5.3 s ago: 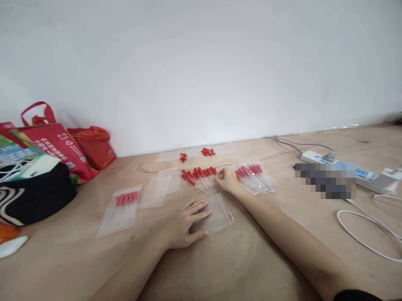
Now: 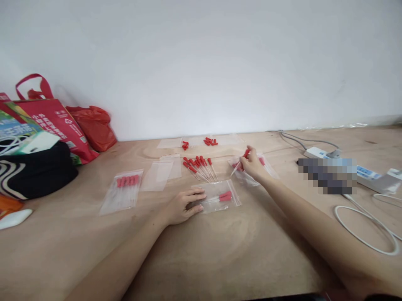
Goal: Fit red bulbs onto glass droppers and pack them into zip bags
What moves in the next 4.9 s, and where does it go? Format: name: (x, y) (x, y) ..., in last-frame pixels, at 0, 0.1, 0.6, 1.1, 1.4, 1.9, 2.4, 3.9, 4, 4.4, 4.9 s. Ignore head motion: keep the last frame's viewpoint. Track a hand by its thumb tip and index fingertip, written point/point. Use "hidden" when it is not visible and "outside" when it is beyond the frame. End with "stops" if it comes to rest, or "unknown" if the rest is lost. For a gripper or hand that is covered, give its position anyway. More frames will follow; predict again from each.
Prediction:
red-bulb glass dropper: (240, 163) (249, 168) (229, 186) (220, 196) stops
red-bulb glass dropper: (212, 167) (212, 167) (212, 167) (212, 167) (212, 167) (227, 161) (235, 185) hidden (215, 191) stops
red-bulb glass dropper: hidden hidden hidden hidden hidden (208, 168) (208, 168) (204, 165) (208, 166) (250, 171) (249, 175)
right hand: (239, 159)/(244, 148) (248, 163)/(255, 154) (233, 185)/(233, 184) (227, 190)/(233, 194) (227, 168)/(228, 170) (229, 160)/(231, 149) (240, 175)/(242, 175) (198, 174)/(197, 168) (204, 168)/(203, 163) (247, 165)/(250, 166) (243, 174)/(252, 168)

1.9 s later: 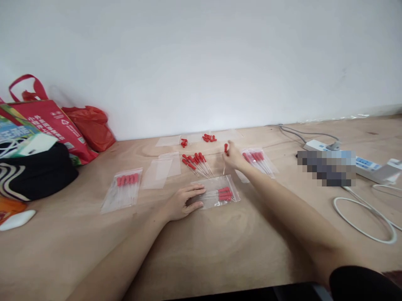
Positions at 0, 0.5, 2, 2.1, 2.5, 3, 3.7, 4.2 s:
red-bulb glass dropper: (225, 157) (234, 180) hidden (215, 187) (215, 187) (215, 187) hidden hidden
red-bulb glass dropper: (207, 165) (207, 165) (203, 161) (207, 162) (249, 166) (248, 170) (217, 185) (214, 184)
right hand: (228, 155)/(230, 144) (239, 170)/(241, 170) (198, 171)/(196, 165) (203, 164)/(202, 160) (246, 160)/(249, 161) (242, 169)/(251, 163) (224, 179)/(228, 178) (222, 179)/(223, 179)

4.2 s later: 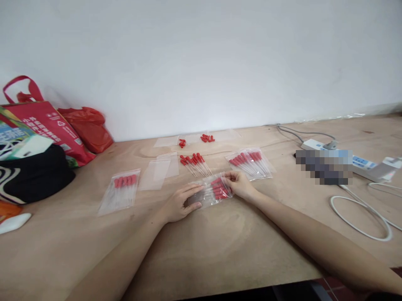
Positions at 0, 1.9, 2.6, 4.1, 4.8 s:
clear zip bag: (210, 191) hidden (137, 178) (145, 184) (145, 184)
clear zip bag: (154, 175) (154, 175) (154, 175) (204, 198) (214, 209)
red-bulb glass dropper: hidden (206, 165) (206, 165) (218, 160) (241, 181)
right hand: (219, 179)/(221, 180) (223, 184)/(222, 184) (223, 188)/(222, 189) (217, 170)/(217, 162) (242, 174)/(247, 171)

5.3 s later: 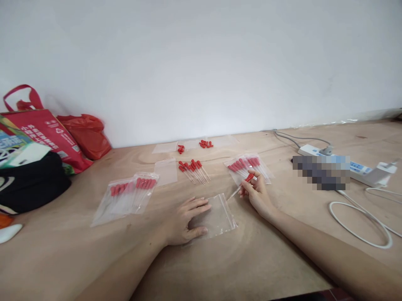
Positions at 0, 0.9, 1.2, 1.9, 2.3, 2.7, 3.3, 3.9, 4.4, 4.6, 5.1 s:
clear zip bag: (212, 217) (212, 214) (216, 201) (217, 203) (215, 204) (219, 201) stops
red-bulb glass dropper: (241, 186) (224, 207) (222, 201) (220, 206) stops
red-bulb glass dropper: (203, 170) (203, 170) (203, 170) (203, 170) (204, 167) (248, 176) (233, 188) (223, 197) (219, 202) stops
red-bulb glass dropper: hidden hidden hidden hidden hidden hidden hidden hidden (201, 171) (203, 166) (216, 167)
left hand: (207, 232)/(213, 208) (206, 225)/(213, 205) (202, 217)/(207, 202) (201, 217)/(209, 207) (201, 217)/(208, 207) (201, 216)/(208, 207) (201, 216)/(206, 199) (201, 215)/(205, 198) (202, 216)/(209, 205) stops
right hand: (242, 181)/(248, 173) (230, 208)/(230, 205) (230, 202)/(231, 199) (218, 175)/(214, 174) (203, 168)/(203, 163) (245, 170)/(252, 159) (232, 189)/(235, 187) (227, 192)/(232, 191) (222, 174)/(222, 175) (200, 172)/(202, 169) (214, 176)/(216, 174)

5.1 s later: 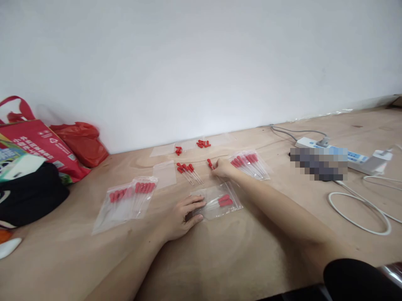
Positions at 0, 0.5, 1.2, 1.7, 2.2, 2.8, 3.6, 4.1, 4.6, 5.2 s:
red-bulb glass dropper: (215, 166) (236, 167) (228, 191) (217, 199) stops
red-bulb glass dropper: (211, 168) (209, 174) (209, 174) (209, 174) (206, 171) (246, 176) (218, 194) (217, 195) stops
red-bulb glass dropper: hidden hidden hidden hidden hidden (195, 172) (195, 172) (194, 172) (200, 166) (244, 175)
right hand: (213, 175)/(215, 173) (228, 168)/(233, 156) (230, 190)/(234, 188) (230, 181)/(235, 187) (207, 173)/(204, 166) (245, 170)/(251, 165) (225, 188)/(224, 197) (197, 175)/(197, 174) (201, 170)/(201, 164) (242, 170)/(247, 167)

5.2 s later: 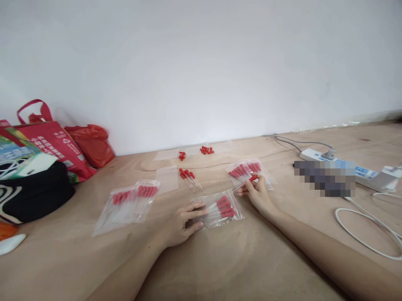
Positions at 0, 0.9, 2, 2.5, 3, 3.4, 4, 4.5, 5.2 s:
clear zip bag: (218, 209) (217, 209) (215, 207) (217, 210) (254, 177) stops
clear zip bag: (167, 179) (167, 179) (167, 179) (167, 179) (167, 179) (165, 177) (174, 178) (193, 192) (197, 199)
red-bulb glass dropper: (246, 184) (237, 191) (214, 200) (214, 201) hidden hidden hidden hidden hidden
bunch of red-bulb droppers: (190, 178) (190, 178) (190, 178) (190, 178) (190, 178) (190, 178) (192, 176) (226, 180) (225, 178)
left hand: (201, 224)/(209, 213) (202, 225)/(208, 210) (201, 224)/(207, 207) (202, 226)/(208, 208) (193, 208)/(195, 200) (179, 185)/(181, 177) (183, 188)/(187, 177) (194, 212)/(206, 202) (209, 206)/(210, 192)
right hand: (245, 179)/(250, 176) (240, 185)/(246, 185) (222, 191)/(223, 198) (224, 197)/(230, 200) (248, 159)/(243, 159) (208, 177)/(209, 173) (197, 185)/(195, 173) (232, 192)/(226, 180) (223, 179)/(225, 176)

